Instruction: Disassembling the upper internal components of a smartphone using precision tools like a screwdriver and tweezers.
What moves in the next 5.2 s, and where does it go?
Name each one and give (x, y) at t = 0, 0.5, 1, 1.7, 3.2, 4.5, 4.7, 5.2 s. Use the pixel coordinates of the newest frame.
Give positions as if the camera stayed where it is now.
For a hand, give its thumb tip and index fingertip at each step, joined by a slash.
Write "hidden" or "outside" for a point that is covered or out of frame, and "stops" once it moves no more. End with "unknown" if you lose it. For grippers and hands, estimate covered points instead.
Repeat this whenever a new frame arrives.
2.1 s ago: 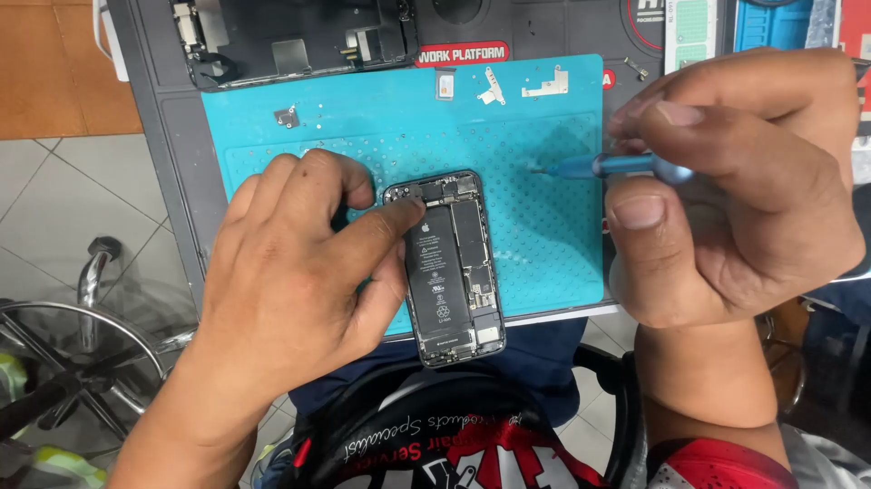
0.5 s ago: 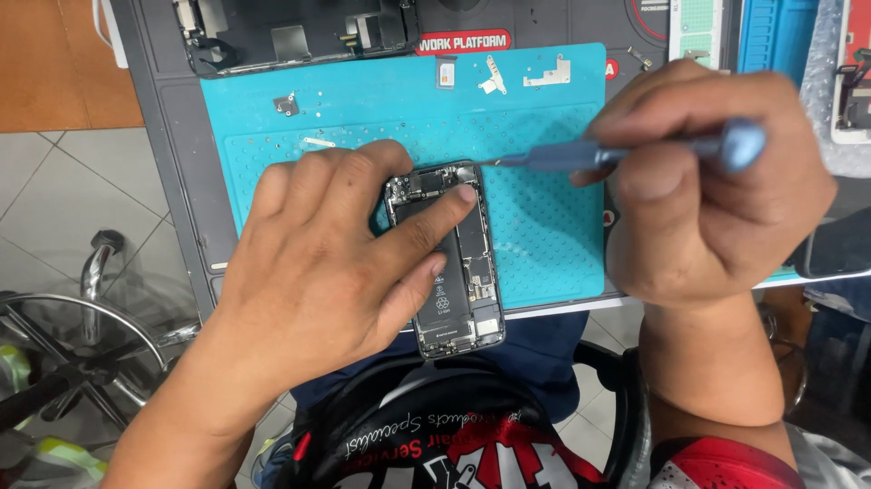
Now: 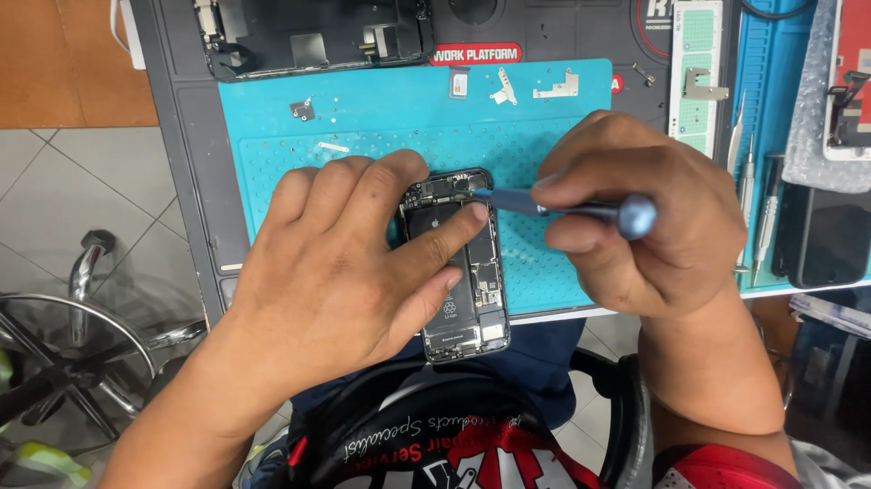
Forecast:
blue precision screwdriver: (558, 206) (572, 209) (591, 208) (586, 212) (581, 218) (580, 210) stops
left hand: (458, 268)/(478, 206) (417, 249)/(428, 201) (416, 244)/(428, 197) (424, 249)/(436, 195) (394, 249)/(458, 171) (391, 240)/(424, 203) (392, 242)/(426, 202) (405, 238)/(431, 198)
right hand: (557, 228)/(552, 188) (581, 232)/(580, 192) (601, 226)/(603, 189) (601, 239)/(594, 193) (582, 235)/(583, 196) (589, 225)/(595, 189) (583, 228)/(586, 190) (583, 238)/(582, 193)

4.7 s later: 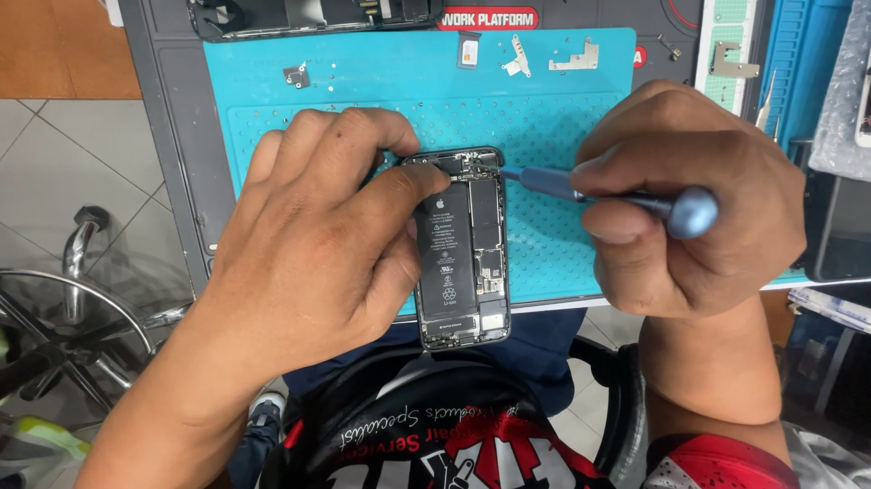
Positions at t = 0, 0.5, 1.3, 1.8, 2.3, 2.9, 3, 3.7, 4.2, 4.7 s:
blue precision screwdriver: (599, 192) (595, 192) (731, 174) (749, 208) (725, 215) (652, 198) (650, 200) (657, 181) stops
opened smartphone body: (457, 249) (462, 249) (464, 247) (466, 246) (471, 253) (468, 254) (473, 257) (486, 264) (489, 258) (470, 263)
flat metal pry tool: (770, 139) (770, 139) (770, 139) (770, 139) (770, 139) (770, 139) (770, 139) (770, 139) (744, 214) outside
left hand: (393, 223)/(430, 181) (407, 220)/(436, 177) (411, 214)/(441, 177) (424, 213)/(441, 179) (438, 250)/(455, 205) (457, 283)/(489, 267) (458, 281)/(489, 254) (477, 404)/(507, 203) (479, 408)/(512, 201) (468, 413)/(504, 200)
right hand: (604, 212)/(606, 170) (604, 223)/(603, 174) (856, 193)/(771, 142) (837, 190)/(804, 157) (778, 149)/(719, 182) (642, 202)/(664, 168) (640, 206)/(669, 175) (771, 227)/(750, 198) (749, 265)/(758, 235) (817, 269)/(823, 270)

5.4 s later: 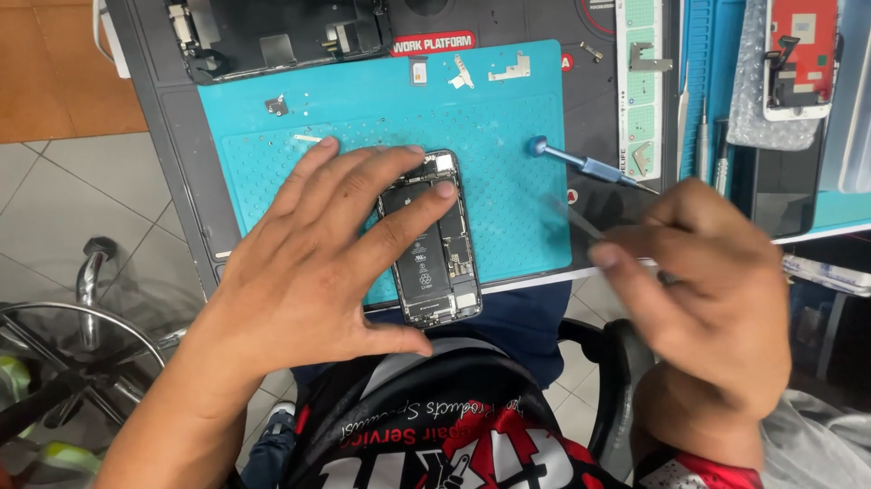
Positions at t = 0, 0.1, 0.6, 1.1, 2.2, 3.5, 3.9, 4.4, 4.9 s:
flat metal pry tool: (606, 239) (615, 244) (558, 254) (508, 282) (535, 288) (484, 321) (488, 333) (506, 295) (503, 271)
right hand: (604, 249)/(601, 253) (595, 262)/(597, 260) (501, 255)/(518, 248) (465, 262)/(499, 280) (502, 284)/(504, 278) (485, 313)/(479, 303) (484, 325)/(475, 310) (499, 307)/(485, 294) (485, 280)/(478, 272)

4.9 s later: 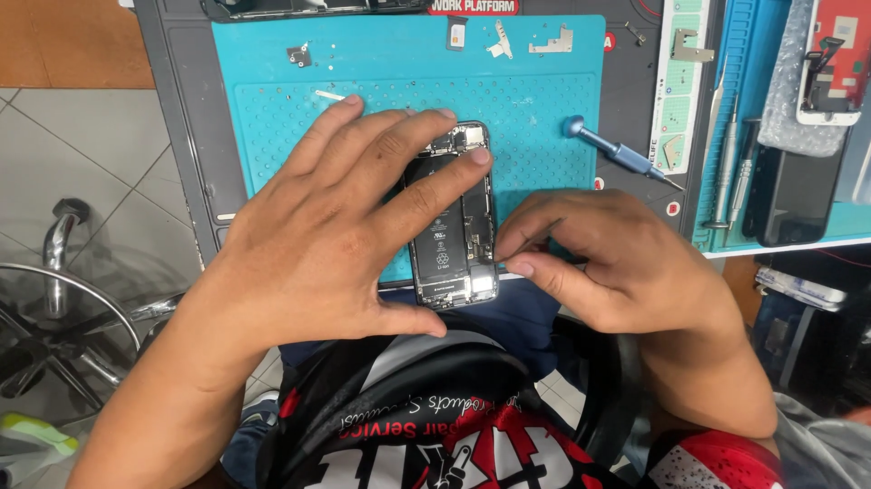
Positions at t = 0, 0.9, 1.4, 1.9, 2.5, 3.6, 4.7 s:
flat metal pry tool: (533, 254) (525, 302) (518, 309) (518, 307) (516, 305) (517, 308) (521, 310)
left hand: (459, 350)/(481, 159) (461, 351)/(481, 159) (467, 342)/(459, 119) (465, 322)/(463, 124) (461, 322)/(473, 156) (465, 346)/(480, 220) (480, 251)/(458, 256)
right hand: (517, 262)/(507, 254) (524, 306)/(514, 292) (503, 309)/(507, 296) (520, 306)/(508, 296) stops

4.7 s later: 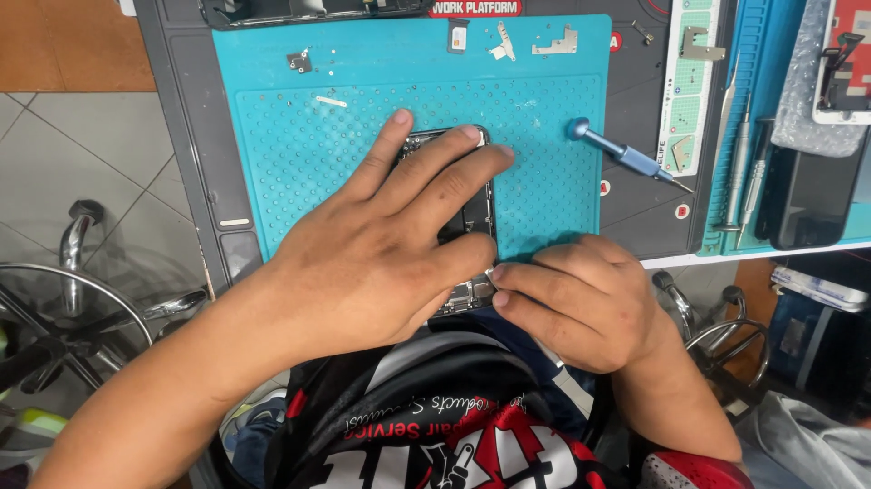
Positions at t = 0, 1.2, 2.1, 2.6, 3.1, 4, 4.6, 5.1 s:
flat metal pry tool: (521, 315) (521, 314) (521, 314) (521, 315) (522, 314) (534, 313) (539, 308) (563, 310)
left hand: (478, 256)/(456, 260) (443, 253)/(481, 232) (442, 247)/(454, 238) (456, 268)/(462, 260) (465, 275)/(443, 276) (484, 267)/(518, 152) (478, 273)/(526, 172) (486, 263)/(519, 182)
right hand: (517, 305)/(505, 297) (507, 303)/(502, 302) (508, 301)/(502, 302) (507, 301)/(504, 302) (508, 302)/(504, 302) (519, 304)/(511, 296) (527, 299)/(519, 293) (544, 309)/(538, 301)

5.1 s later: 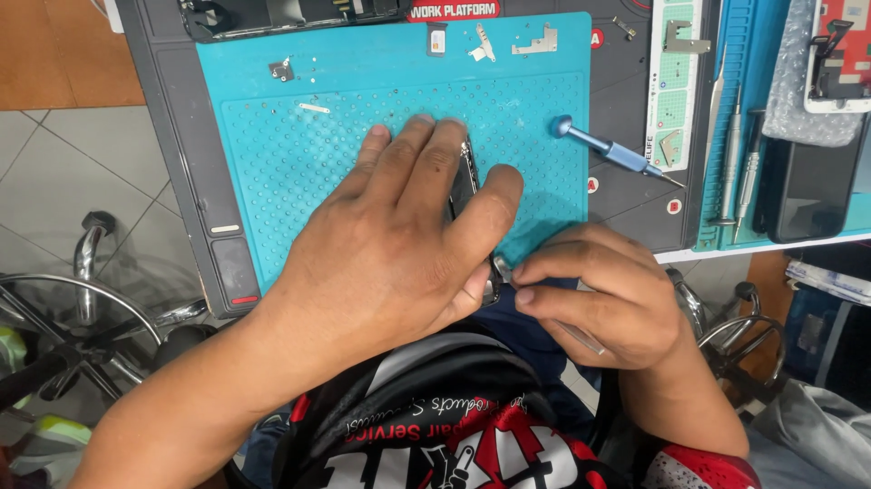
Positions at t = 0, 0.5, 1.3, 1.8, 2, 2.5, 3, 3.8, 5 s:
flat metal pry tool: (547, 307) (538, 303) (524, 304) (528, 287) (526, 291) (508, 312) (504, 315) (515, 314) (564, 334)
left hand: (472, 262)/(498, 180) (473, 271)/(485, 187) (462, 296)/(456, 260) (458, 292)/(453, 259) (456, 289)/(445, 264) (459, 293)/(448, 247) (459, 292)/(436, 254) (467, 291)/(443, 245) (472, 275)/(475, 136)
right hand: (528, 306)/(522, 298) (533, 310)/(514, 296) (517, 303)/(507, 295) (532, 296)/(507, 279) (527, 306)/(505, 285) (502, 304)/(505, 300) (509, 318)/(502, 301) (506, 296)/(512, 296) (542, 319)/(537, 306)

